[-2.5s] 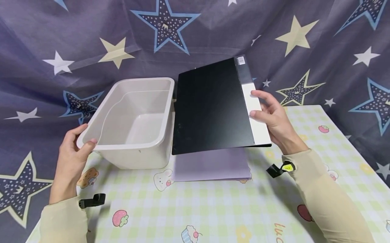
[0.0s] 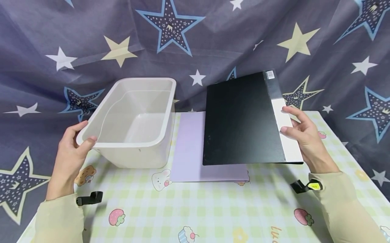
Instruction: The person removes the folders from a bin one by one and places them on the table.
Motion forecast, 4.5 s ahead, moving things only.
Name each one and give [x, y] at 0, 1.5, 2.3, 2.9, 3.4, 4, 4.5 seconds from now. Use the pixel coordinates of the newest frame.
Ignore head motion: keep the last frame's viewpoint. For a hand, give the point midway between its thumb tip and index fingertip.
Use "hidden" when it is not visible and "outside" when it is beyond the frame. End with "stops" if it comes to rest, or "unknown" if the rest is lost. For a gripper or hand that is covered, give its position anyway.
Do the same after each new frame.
black folder with white label: [248, 119] [261, 126] [271, 127] [275, 129] [280, 129] [283, 129] [286, 132]
right hand: [275, 119] [285, 123] [294, 122] [297, 123] [302, 123] [306, 124] [307, 125]

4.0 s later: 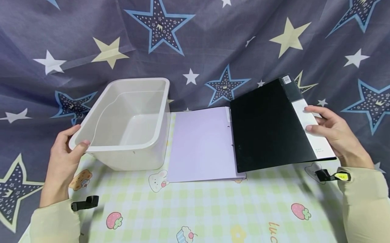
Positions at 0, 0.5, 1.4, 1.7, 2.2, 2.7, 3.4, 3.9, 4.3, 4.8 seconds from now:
black folder with white label: [277, 126] [280, 128] [281, 129] [282, 130] [281, 131] [281, 132] stops
right hand: [299, 119] [300, 121] [301, 121] [301, 121] [298, 122] [299, 124] [300, 125] [301, 124] [301, 127] [301, 130]

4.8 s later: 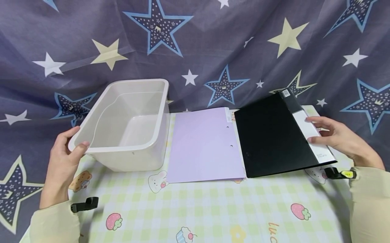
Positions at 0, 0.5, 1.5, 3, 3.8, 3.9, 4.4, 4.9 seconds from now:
black folder with white label: [280, 134] [279, 136] [277, 140] stops
right hand: [300, 130] [299, 132] [297, 138] [294, 142] stops

